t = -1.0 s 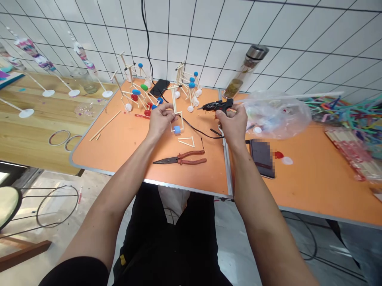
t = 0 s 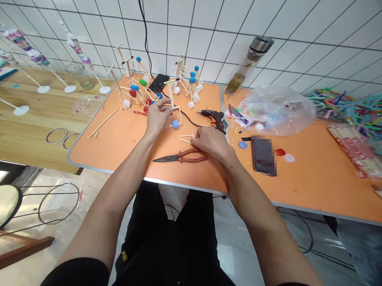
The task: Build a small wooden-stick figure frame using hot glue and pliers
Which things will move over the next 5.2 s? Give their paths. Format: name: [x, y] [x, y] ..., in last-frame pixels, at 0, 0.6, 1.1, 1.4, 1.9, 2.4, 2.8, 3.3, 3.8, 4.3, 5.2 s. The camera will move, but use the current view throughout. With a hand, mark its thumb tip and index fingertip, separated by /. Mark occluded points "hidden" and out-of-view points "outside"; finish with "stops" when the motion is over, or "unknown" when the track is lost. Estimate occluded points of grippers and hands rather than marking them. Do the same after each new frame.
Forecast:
wooden stick triangle: [187, 138] [188, 130] [188, 128] [190, 121] [188, 119] [187, 115] stops
left hand: [172, 112]/[173, 103] [172, 112]/[172, 103] [172, 111]/[172, 103] [174, 113]/[175, 105] [176, 114]/[178, 107] [176, 114]/[180, 107] [177, 114]/[182, 108] stops
right hand: [196, 139]/[197, 141] [199, 128]/[194, 128] [188, 132]/[194, 129] [187, 122]/[196, 126] [190, 115]/[194, 122] [192, 117]/[193, 124] [191, 116]/[191, 123] [190, 115]/[191, 123] [190, 116]/[190, 123] [190, 116]/[187, 118] [187, 116]/[185, 118]

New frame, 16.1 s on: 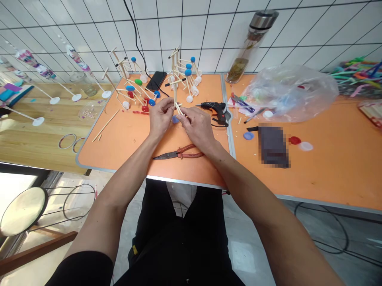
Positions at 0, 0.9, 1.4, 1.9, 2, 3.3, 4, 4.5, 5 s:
left hand: [177, 106]/[177, 103] [174, 104]/[172, 100] [173, 104]/[171, 99] [172, 106]/[170, 99] [172, 106]/[170, 100] [177, 106]/[175, 101] stops
right hand: [176, 114]/[176, 118] [191, 105]/[186, 105] [189, 113]/[184, 113] [185, 115]/[179, 113] [185, 115]/[180, 113] [177, 120]/[180, 119] [175, 118]/[183, 121] stops

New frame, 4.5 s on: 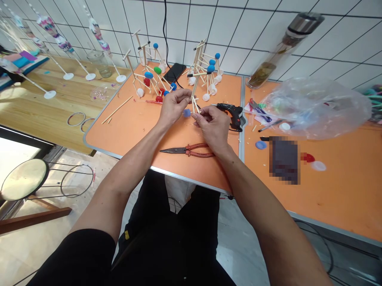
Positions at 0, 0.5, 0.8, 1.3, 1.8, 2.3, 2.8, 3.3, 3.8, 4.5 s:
right hand: [191, 112]/[197, 117] [191, 113]/[197, 117] [191, 112]/[197, 116] [192, 111]/[194, 109] stops

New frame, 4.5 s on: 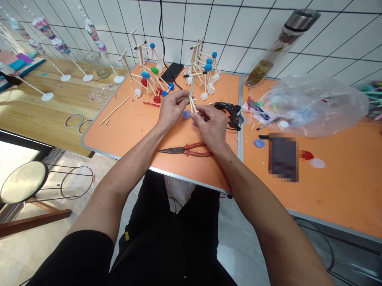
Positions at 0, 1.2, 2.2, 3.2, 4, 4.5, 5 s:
wooden stick frame with light blue cap wheel: [190, 100] [187, 99] [187, 104] [189, 111] [194, 115] [194, 114] [191, 112]
wooden stick triangle: [193, 106] [190, 106] [185, 105] [188, 98] [199, 105] [202, 104] [194, 102]
left hand: [192, 100]/[193, 97] [188, 100]/[189, 94] [191, 101]/[185, 95] [187, 110]/[188, 105] [195, 112]/[193, 106] [196, 113]/[194, 105] [191, 111]/[192, 103]
right hand: [189, 112]/[190, 108] [193, 109]/[192, 107] [196, 109]/[193, 108] [199, 108]/[198, 110] [196, 107]/[200, 114] stops

